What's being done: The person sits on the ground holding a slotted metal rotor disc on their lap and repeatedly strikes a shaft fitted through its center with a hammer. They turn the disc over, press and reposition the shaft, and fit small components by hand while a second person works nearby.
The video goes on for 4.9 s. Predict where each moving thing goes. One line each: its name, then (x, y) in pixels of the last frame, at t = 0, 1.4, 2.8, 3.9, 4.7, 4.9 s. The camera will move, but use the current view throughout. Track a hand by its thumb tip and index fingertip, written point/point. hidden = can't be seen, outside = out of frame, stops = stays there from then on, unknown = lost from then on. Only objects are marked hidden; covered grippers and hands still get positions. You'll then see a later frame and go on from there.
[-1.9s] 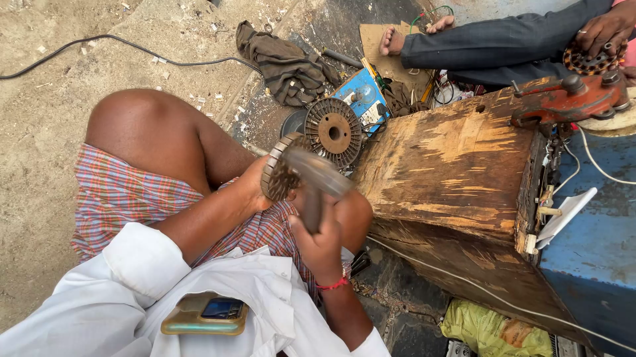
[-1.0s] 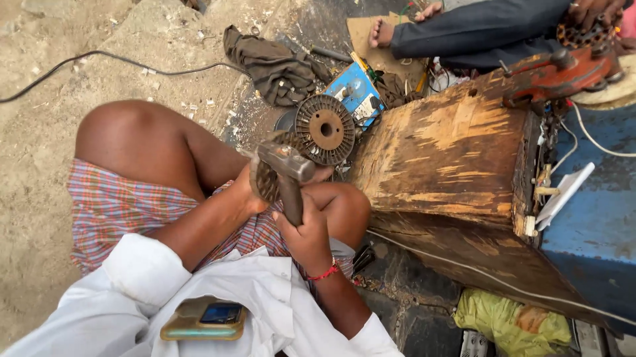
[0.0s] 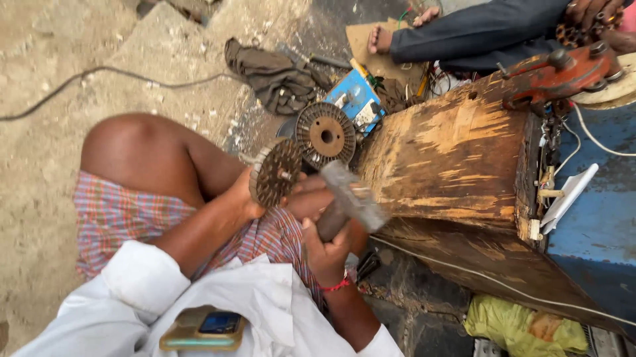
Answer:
slotted metal rotor disc with shaft: (277, 173) (273, 169) (275, 172) (275, 180) stops
hammer with wooden handle: (345, 205) (332, 202) (349, 193) (343, 192) (369, 197) (359, 202)
left hand: (276, 153)/(295, 156) (269, 147)/(268, 127) (266, 150)/(269, 136) (275, 161)/(286, 149) (278, 169)/(289, 153) (280, 165)/(286, 147)
right hand: (309, 219)/(322, 211) (319, 239)/(331, 214) (324, 230)/(345, 195) (336, 231)/(344, 201) (344, 232)/(354, 212) (342, 235)/(351, 212)

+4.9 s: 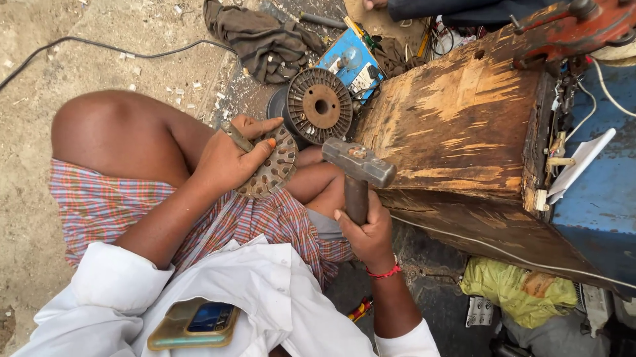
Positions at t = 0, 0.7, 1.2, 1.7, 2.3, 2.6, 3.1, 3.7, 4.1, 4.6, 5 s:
slotted metal rotor disc with shaft: (267, 165) (260, 165) (259, 173) (251, 173) (247, 176) (249, 168) (260, 177) (259, 180) (263, 183) (265, 180) (265, 176)
hammer with wooden handle: (357, 178) (355, 176) (334, 174) (365, 173) (319, 189) (346, 183) (343, 219) (306, 189) (323, 196) (356, 228) (339, 233)
left hand: (271, 144)/(277, 123) (261, 145)/(273, 127) (263, 150)/(278, 135) (259, 153)/(277, 141) (258, 157)/(276, 148) (255, 145)/(276, 141) (261, 156)/(285, 161) (266, 143)/(283, 154) (266, 143)/(287, 155) (268, 152)/(290, 164) (266, 151)/(289, 162)
right hand: (340, 213)/(349, 190) (336, 217)/(344, 191) (328, 219)/(334, 199) (346, 215)/(352, 183) (333, 228)/(335, 201) (328, 217)/(335, 199) (311, 213)/(310, 208) (311, 214)/(316, 195) (316, 220)/(323, 201) (323, 218)/(329, 205) (311, 225)/(317, 216)

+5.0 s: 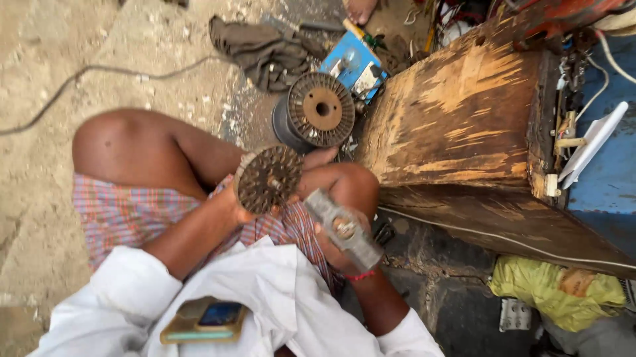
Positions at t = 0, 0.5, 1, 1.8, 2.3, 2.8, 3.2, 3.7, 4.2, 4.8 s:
slotted metal rotor disc with shaft: (269, 179) (272, 182) (267, 184) (268, 183) (265, 183) (265, 182) (267, 180) (268, 180) (261, 177) (248, 147)
hammer with wooden handle: (341, 230) (296, 186) (326, 195) (355, 189) (319, 199) (316, 195) (335, 220) (291, 190) (281, 191) (312, 181)
left hand: (268, 155)/(291, 164) (288, 165)/(316, 164) (276, 160)/(302, 170) (271, 162)/(295, 167) (271, 162)/(290, 166) (272, 166)/(290, 163) (269, 157)/(292, 164) (276, 158)/(293, 168) (271, 147)/(286, 150) (242, 125)/(273, 129)
right hand: (312, 223)/(317, 214) (310, 219)/(311, 196) (319, 216)/(324, 192) (327, 224)/(333, 209) (303, 232)/(309, 220) (303, 225)/(307, 205) (309, 221)/(311, 210) (294, 220)/(305, 199) (285, 229)/(290, 203) (295, 222)/(299, 205)

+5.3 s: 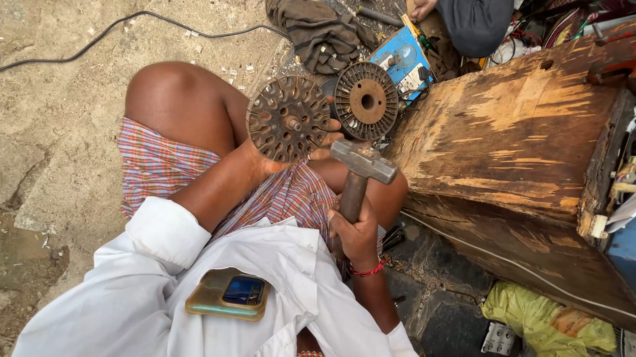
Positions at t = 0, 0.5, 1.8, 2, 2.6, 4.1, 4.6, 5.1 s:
slotted metal rotor disc with shaft: (288, 119) (280, 107) (356, 109) (349, 116) (340, 131) (332, 140) (329, 140) (336, 139)
hammer with wooden handle: (357, 180) (356, 205) (382, 153) (382, 147) (392, 157) (372, 181) (397, 182) (369, 177)
left hand: (290, 97)/(326, 100) (290, 86)/(317, 80) (369, 80)/(392, 89) (363, 90)/(386, 102) (353, 108)/(373, 120) (338, 121)/(348, 107) (333, 118)/(348, 125) (337, 117)/(346, 103)
right hand: (330, 212)/(337, 201) (328, 211)/(338, 197) (370, 182)/(382, 172) (372, 176)/(387, 164) (380, 175)/(391, 168) (345, 209)/(352, 198) (363, 198)/(372, 188) (341, 206)/(345, 194)

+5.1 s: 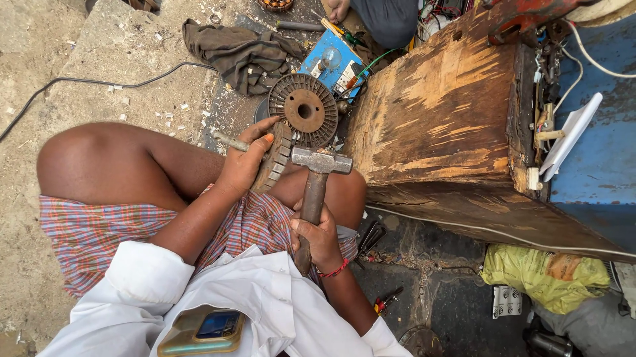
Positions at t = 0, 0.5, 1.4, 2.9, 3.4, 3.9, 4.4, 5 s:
slotted metal rotor disc with shaft: (274, 158) (270, 152) (272, 162) (277, 184) (277, 188) (278, 182) (286, 146) (304, 109)
hammer with wooden handle: (317, 185) (314, 185) (330, 167) (345, 141) (330, 146) (339, 137) (349, 125) (355, 93)
left hand: (268, 137)/(275, 120) (266, 135)/(262, 111) (269, 148)/(256, 126) (290, 164)/(300, 172) (286, 169)/(298, 178) (267, 150)/(290, 173) (277, 145)/(284, 144) (300, 100)/(293, 105)
right hand: (295, 222)/(298, 209) (296, 221)/(296, 209) (308, 193)/(313, 185) (314, 178)/(325, 155) (308, 187)/(316, 162) (313, 177)/(322, 155) (320, 149)/(330, 135) (331, 112)/(338, 104)

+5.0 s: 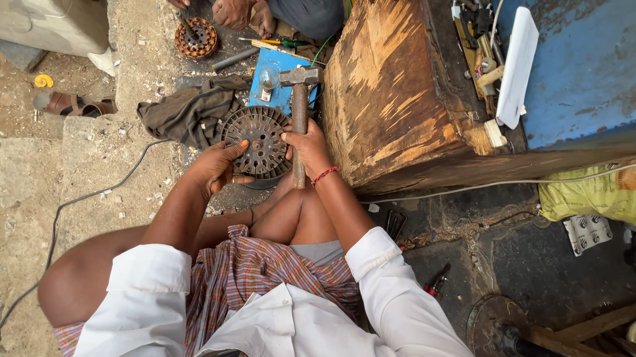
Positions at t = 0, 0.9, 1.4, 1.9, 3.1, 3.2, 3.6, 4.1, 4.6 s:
hammer with wooden handle: (300, 104) (301, 105) (296, 106) (291, 105) (288, 120) (290, 123) (288, 137) (295, 124) (288, 132)
left hand: (245, 140)/(247, 144) (253, 128)/(248, 138) (253, 137)/(226, 138) (266, 144)/(258, 129) (266, 140)/(260, 125) (266, 140)/(259, 124) (266, 139)/(261, 123) (267, 143)/(260, 128) (267, 141)/(262, 132)
right hand: (284, 134)/(289, 122) (286, 131)/(291, 123) (285, 134)/(289, 125) (286, 139)/(291, 126) (293, 154)/(304, 146) (295, 158)/(306, 153) (292, 169)/(303, 163) (292, 163)/(306, 160) (287, 167)/(305, 157)

